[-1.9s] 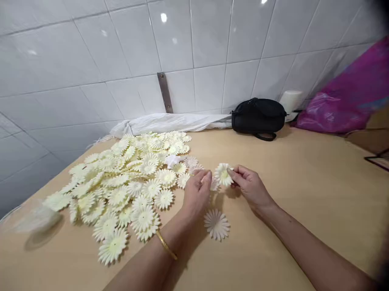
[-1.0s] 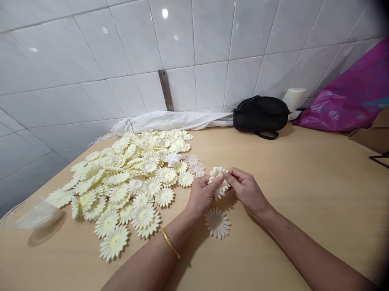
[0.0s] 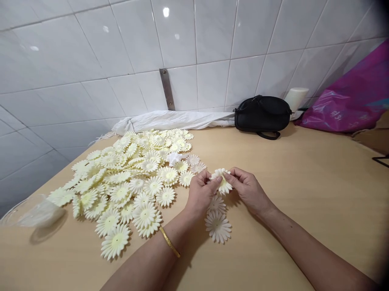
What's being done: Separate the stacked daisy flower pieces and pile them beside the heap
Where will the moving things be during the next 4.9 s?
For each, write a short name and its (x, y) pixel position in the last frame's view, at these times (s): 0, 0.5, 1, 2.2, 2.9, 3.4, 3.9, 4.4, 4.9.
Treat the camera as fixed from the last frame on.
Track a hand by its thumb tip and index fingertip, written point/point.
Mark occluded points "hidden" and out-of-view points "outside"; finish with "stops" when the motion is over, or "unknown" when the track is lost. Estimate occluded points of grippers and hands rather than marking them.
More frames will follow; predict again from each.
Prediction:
stack of pale yellow daisy pieces: (222, 180) (235, 169) (236, 168) (222, 179) (221, 177) (220, 176) (230, 169) (230, 169) (218, 177)
left hand: (224, 177)/(214, 186) (216, 175)/(211, 178) (218, 181)/(217, 176) (223, 178)/(224, 178) (226, 176)/(214, 188) (224, 175)/(215, 185) (220, 175)/(218, 183) (220, 175)/(213, 165) (224, 176)/(215, 186)
right hand: (224, 174)/(231, 184) (237, 164)/(242, 174) (239, 163)/(242, 173) (224, 175)/(229, 183) (226, 173)/(227, 181) (225, 174)/(226, 184) (233, 166)/(234, 173) (233, 166)/(235, 175) (224, 175)/(225, 183)

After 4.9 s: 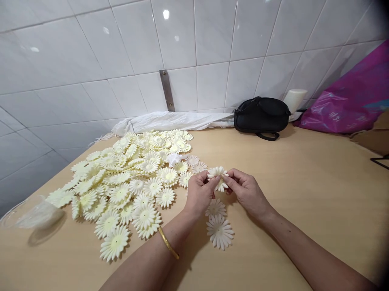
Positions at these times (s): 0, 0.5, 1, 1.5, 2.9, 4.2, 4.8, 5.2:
stack of pale yellow daisy pieces: (218, 178) (219, 178) (229, 170) (217, 177) (227, 169) (228, 169) (218, 179) (217, 179)
thin white daisy piece: hidden hidden hidden hidden (216, 183) (216, 180) (227, 207) (227, 207)
left hand: (224, 176)/(215, 187) (220, 173)/(212, 188) (221, 178)/(219, 174) (219, 176)/(216, 187) (216, 173)/(209, 190) (218, 179)/(210, 186) (220, 180)/(219, 187) (222, 179)/(218, 187)
right hand: (223, 176)/(225, 184) (227, 174)/(228, 182) (234, 167)/(236, 178) (227, 173)/(225, 182) (233, 169)/(233, 174) (233, 168)/(235, 175) (225, 178)/(227, 183) (226, 176)/(217, 174)

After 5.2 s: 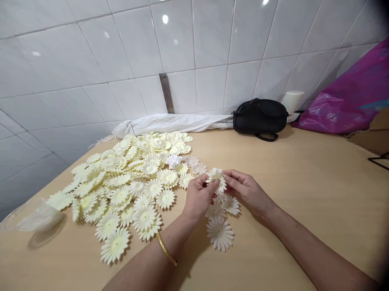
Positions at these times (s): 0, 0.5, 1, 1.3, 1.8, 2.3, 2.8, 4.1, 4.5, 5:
stack of pale yellow daisy pieces: (216, 179) (216, 181) (213, 181) (214, 180) (221, 181) (235, 167) (220, 179) (225, 174) (231, 168) (216, 178)
left hand: (221, 179)/(217, 188) (223, 182)/(219, 186) (218, 179)/(217, 183) (220, 179)/(215, 187) (217, 177)/(221, 182) (210, 174)/(205, 182) (220, 179)/(219, 185) (216, 176)/(210, 185) (216, 179)/(213, 176) (219, 180)/(214, 189)
right hand: (225, 176)/(216, 175) (224, 181)/(225, 184) (224, 177)/(223, 180) (220, 183)/(216, 180) (224, 179)/(226, 183) (238, 165)/(242, 171) (226, 176)/(224, 180) (231, 170)/(233, 176) (235, 167)/(237, 172) (222, 179)/(223, 184)

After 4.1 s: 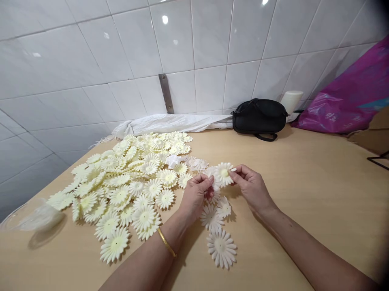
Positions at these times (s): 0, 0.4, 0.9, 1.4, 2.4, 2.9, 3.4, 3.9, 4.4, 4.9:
stack of pale yellow daisy pieces: (224, 174) (230, 168) (215, 178) (214, 177) (232, 167) (230, 175) (227, 180) (223, 184) (220, 183) (215, 179)
left hand: (215, 176)/(209, 185) (215, 179)/(212, 176) (218, 180)/(213, 189) (218, 177)/(212, 187) (212, 178)/(207, 184) (211, 183)/(206, 172) (205, 171)/(204, 176) (215, 179)/(215, 184) (223, 183)/(222, 181) (219, 181)/(212, 191)
right hand: (230, 170)/(232, 176) (234, 167)/(236, 172) (221, 179)/(222, 184) (221, 177)/(217, 179) (235, 166)/(237, 173) (234, 169)/(242, 174) (229, 171)/(234, 180) (224, 179)/(230, 186) (223, 179)/(224, 187) (222, 178)/(222, 184)

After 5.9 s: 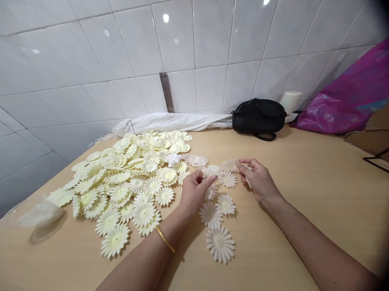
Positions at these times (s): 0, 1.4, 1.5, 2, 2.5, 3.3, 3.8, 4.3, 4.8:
stack of pale yellow daisy pieces: (246, 172) (221, 177) (228, 171) (218, 176) (213, 177) (213, 178) (211, 179) (215, 175) (215, 182)
left hand: (216, 176)/(207, 185) (219, 176)/(204, 188) (216, 174)/(205, 188) (220, 178)/(218, 190) (220, 178)/(215, 185) (217, 175)/(213, 180) (216, 175)/(215, 177) (222, 180)/(221, 183) (220, 177)/(216, 188)
right hand: (237, 162)/(240, 164) (226, 172)/(228, 181) (231, 167)/(234, 176) (223, 175)/(225, 182) (222, 176)/(218, 175) (228, 170)/(228, 173) (228, 170)/(233, 175) (222, 177)/(223, 181) (222, 177)/(220, 186)

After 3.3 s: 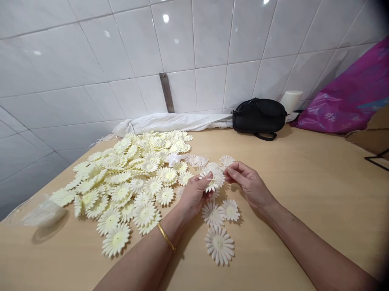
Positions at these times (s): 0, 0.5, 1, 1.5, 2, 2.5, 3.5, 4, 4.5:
stack of pale yellow daisy pieces: (212, 177) (210, 178) (214, 175) (214, 182) (214, 188) (216, 183) (184, 174) (201, 181) (211, 187)
large white daisy piece: (219, 245) (219, 245) (219, 245) (219, 245) (219, 245) (219, 245) (219, 230) hidden hidden
left hand: (216, 175)/(213, 179) (216, 174)/(214, 176) (221, 179)/(220, 182) (219, 176)/(216, 188) (216, 172)/(217, 190) (219, 175)/(216, 186) (179, 157)/(184, 162) (201, 170)/(197, 168) (211, 171)/(204, 170)
right hand: (227, 170)/(227, 172) (228, 170)/(233, 174) (222, 176)/(223, 180) (221, 176)/(220, 185) (218, 181)/(219, 187) (224, 173)/(227, 186) (200, 228)/(189, 198) (218, 155)/(217, 148) (211, 180)/(216, 188)

